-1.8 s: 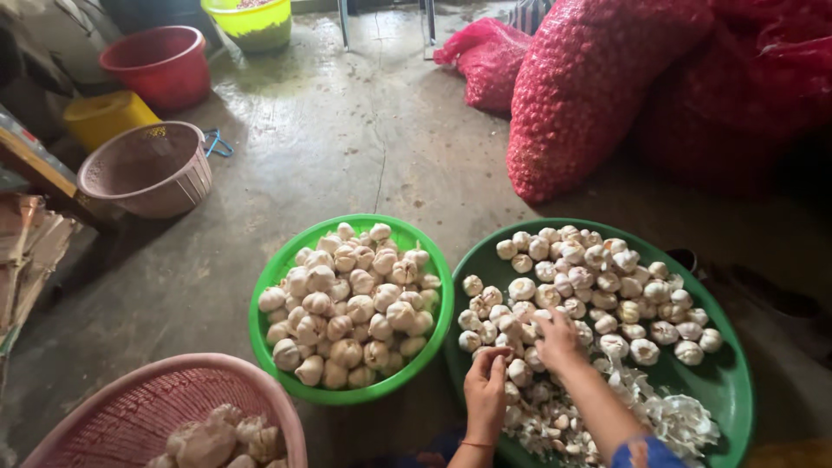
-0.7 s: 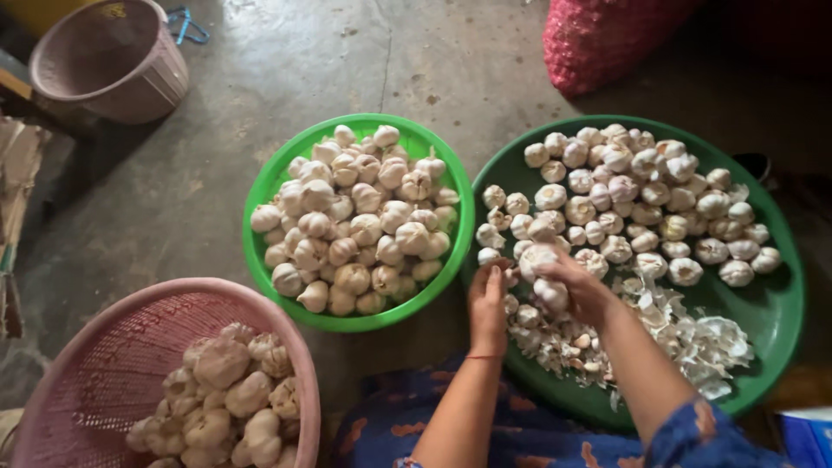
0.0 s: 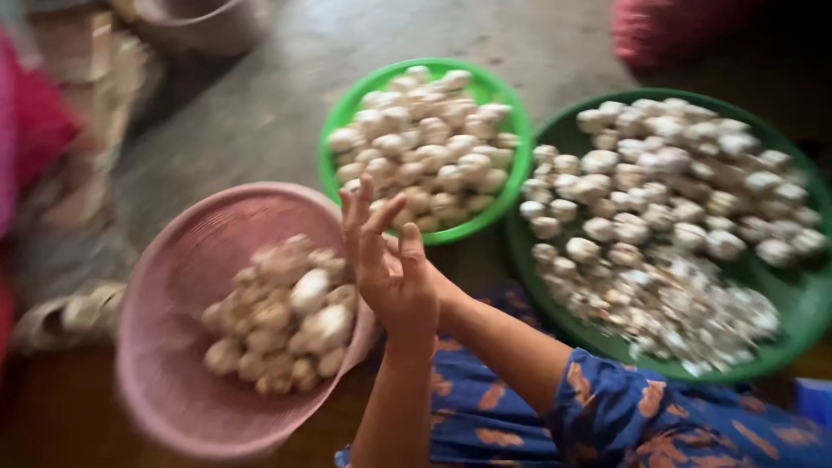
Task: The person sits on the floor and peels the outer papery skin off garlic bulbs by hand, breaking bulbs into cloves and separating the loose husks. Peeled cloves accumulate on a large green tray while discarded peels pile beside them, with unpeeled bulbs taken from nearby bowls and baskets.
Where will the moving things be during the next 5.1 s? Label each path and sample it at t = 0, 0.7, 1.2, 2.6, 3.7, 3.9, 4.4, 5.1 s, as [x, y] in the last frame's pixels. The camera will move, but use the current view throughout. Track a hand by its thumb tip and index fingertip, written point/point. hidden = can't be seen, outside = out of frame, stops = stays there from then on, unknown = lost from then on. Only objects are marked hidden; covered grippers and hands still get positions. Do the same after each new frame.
handful of garlic bulbs: hidden [624, 222] [580, 240] [575, 254] [581, 237] [578, 244] [624, 262] [414, 281]
left hand: [415, 231]/[405, 203] [545, 230]/[545, 226] [561, 239]/[572, 237] [583, 255]/[576, 260] [536, 225]/[554, 216] [557, 221]/[567, 230] [599, 245]/[600, 226] [531, 263]/[516, 235]
right hand: [388, 259]/[362, 250] [604, 228]/[612, 201] [566, 260]/[580, 239] [584, 257]/[573, 263] [609, 209]/[586, 228] [565, 262]/[563, 257] [625, 240]/[609, 242] [484, 241]/[434, 239]

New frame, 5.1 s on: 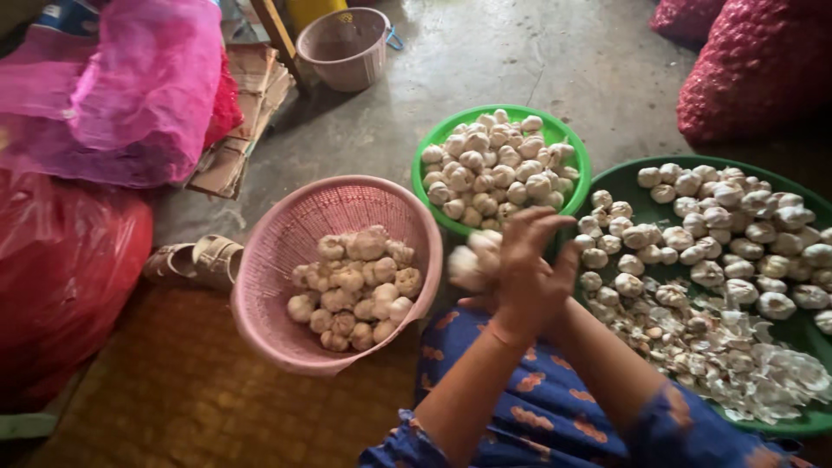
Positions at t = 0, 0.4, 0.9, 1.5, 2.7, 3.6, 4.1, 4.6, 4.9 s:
handful of garlic bulbs: [476, 260] [359, 308] hidden hidden hidden hidden hidden hidden hidden
white garlic bulb: hidden hidden [673, 299] [613, 293] [613, 308] [628, 276] hidden hidden hidden
handful of garlic bulbs: hidden hidden hidden [711, 271] [711, 271] [690, 250] [664, 267] [510, 250] hidden
left hand: [577, 249]/[568, 223] [588, 256]/[588, 242] [600, 267]/[601, 262] [613, 282]/[618, 283] [610, 284]/[616, 299] [626, 307]/[621, 277] [626, 273]/[629, 253] [572, 225]/[571, 194] [545, 221]/[549, 199]
right hand: [538, 247]/[495, 241] [576, 255]/[533, 263] [670, 302]/[675, 297] [616, 302]/[628, 296] [620, 295]/[619, 304] [675, 239]/[669, 233] [696, 258]/[656, 251] [552, 251]/[520, 226] [531, 237]/[504, 211]

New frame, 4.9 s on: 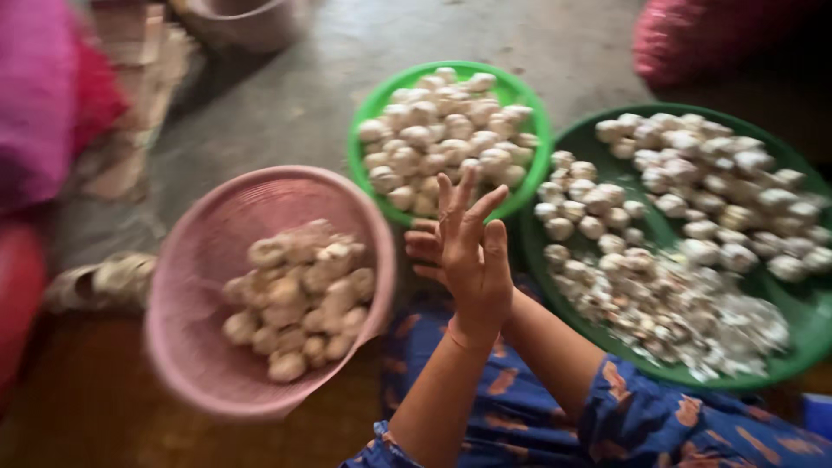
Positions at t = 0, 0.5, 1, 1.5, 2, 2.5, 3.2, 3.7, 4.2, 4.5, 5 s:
handful of garlic bulbs: hidden [613, 270] [637, 265] [608, 250] [609, 237] [476, 146] hidden hidden hidden hidden hidden
handful of garlic bulbs: hidden hidden hidden hidden hidden hidden [603, 194] [598, 213] [564, 228] [566, 223] [579, 192]
left hand: [502, 221]/[506, 191] [576, 243]/[577, 237] [576, 276]/[580, 269] [573, 273]/[576, 255] [603, 236]/[600, 213] [493, 163]/[478, 132] [584, 219]/[598, 192] [588, 231]/[592, 216] [548, 217]/[564, 223] [547, 213]/[565, 222] [579, 224]/[572, 191]
right hand: [488, 222]/[455, 196] [616, 268]/[621, 255] [643, 268]/[647, 249] [602, 253]/[618, 233] [620, 227]/[599, 222] [494, 150]/[500, 121] [615, 181]/[615, 166] [610, 220]/[592, 193] [619, 204]/[613, 183] [597, 214]/[591, 188] [603, 201]/[584, 187]

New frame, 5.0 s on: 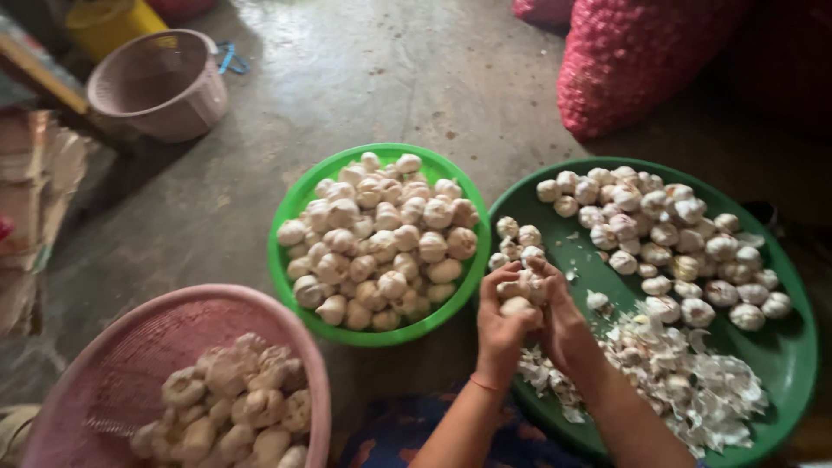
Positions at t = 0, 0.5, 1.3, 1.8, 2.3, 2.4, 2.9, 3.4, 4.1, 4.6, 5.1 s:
handful of garlic bulbs: [523, 291] [410, 258] [424, 269] hidden hidden hidden hidden hidden hidden hidden hidden
handful of garlic bulbs: hidden [518, 297] [521, 292] [531, 260] [401, 226] [419, 239] [418, 251] [418, 251] hidden hidden hidden
pair of garlic bulbs: hidden hidden hidden hidden [520, 246] [520, 246] [530, 248] [553, 269] [472, 201] [466, 182] [401, 183]
left hand: [531, 313]/[518, 275] [424, 271]/[407, 246] [437, 275]/[432, 255] [455, 274]/[450, 254] [411, 274]/[381, 244] [433, 282]/[411, 245] [534, 301]/[542, 283] [507, 290]/[508, 275] [468, 273]/[464, 261] [449, 272]/[442, 250] [412, 270]/[412, 243]
right hand: [552, 279]/[531, 263] [420, 284]/[415, 245] [508, 313]/[514, 281] [530, 256]/[522, 250] [384, 246]/[368, 216] [415, 246]/[407, 214] [525, 267]/[524, 215] [560, 253]/[545, 238] [480, 199]/[478, 177] [478, 157]/[464, 141] [433, 163]/[421, 155]

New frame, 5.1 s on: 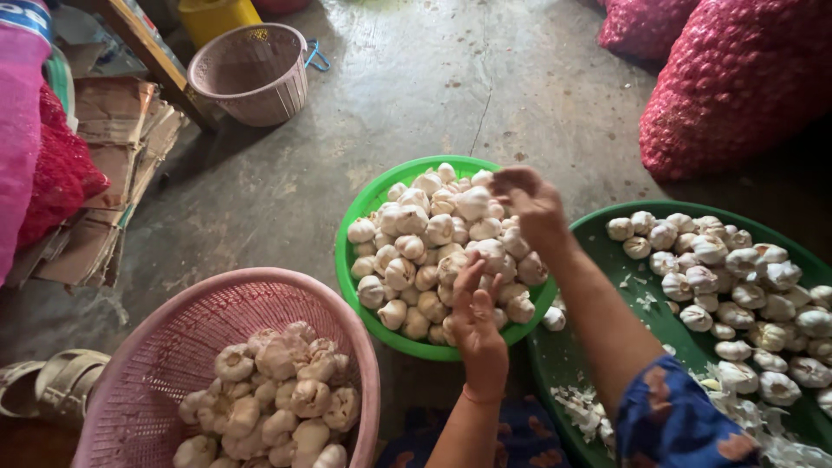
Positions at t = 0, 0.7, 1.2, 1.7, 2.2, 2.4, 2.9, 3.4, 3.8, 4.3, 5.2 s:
pair of garlic bulbs: [554, 317] [567, 296] [580, 325] [600, 348] [454, 222] [465, 233] hidden hidden hidden hidden hidden
small garlic bulbs: [574, 272] [574, 272] [574, 272] [574, 272] [574, 272] [574, 272] [568, 273] [597, 320] [632, 354] [606, 367] [411, 276]
left hand: [480, 290]/[484, 262] [556, 315]/[566, 301] [586, 324]/[579, 292] [598, 332]/[580, 303] [483, 298]/[453, 259] [511, 317]/[496, 266] [546, 321]/[561, 294] [606, 358]/[611, 335] [613, 359]/[619, 344] [596, 364]/[606, 357] [411, 325]/[390, 281]
right hand: [510, 184]/[498, 174] [533, 310]/[544, 276] [582, 340]/[582, 301] [622, 330]/[596, 310] [447, 241]/[439, 206] [504, 246]/[500, 211] [549, 286]/[552, 246] [609, 308]/[598, 297] [673, 337]/[651, 327] [630, 369]/[629, 376] [408, 304]/[400, 270]

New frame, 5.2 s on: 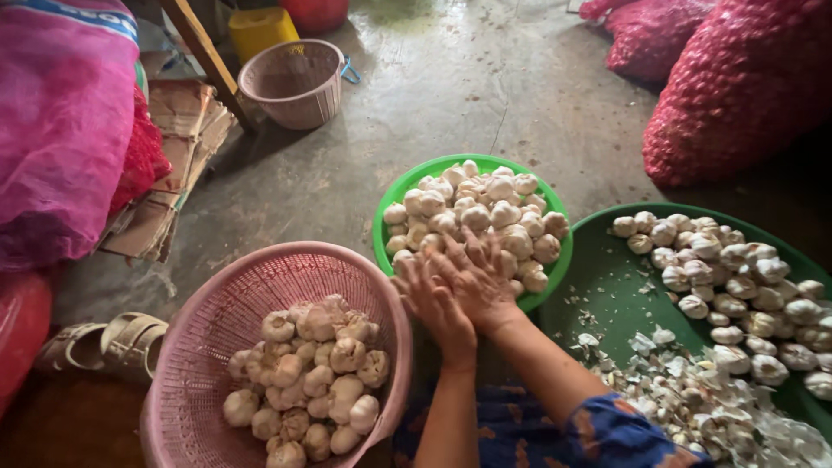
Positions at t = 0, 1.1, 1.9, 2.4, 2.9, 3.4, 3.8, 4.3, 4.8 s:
white garlic bulb: hidden hidden [660, 356] [618, 374] [607, 383] [594, 377] [611, 347] [610, 321] [475, 199]
pair of garlic bulbs: hidden [763, 372] [763, 372] [763, 372] [763, 372] [760, 368] [685, 353] [621, 329] [482, 204]
left hand: [442, 290]/[422, 256] [635, 365]/[647, 362] [620, 367]/[621, 359] [612, 358]/[623, 366] [602, 364]/[604, 368] [593, 359]/[597, 360] [604, 347]/[611, 330] [574, 309]/[580, 312] [589, 315]/[592, 305]
right hand: [435, 279]/[430, 248] [730, 445]/[739, 419] [654, 362]/[661, 336] [628, 369]/[623, 370] [627, 368]/[621, 369] [745, 342]/[751, 349] [684, 326]/[673, 324] [623, 314]/[598, 317] [467, 203]/[478, 182]

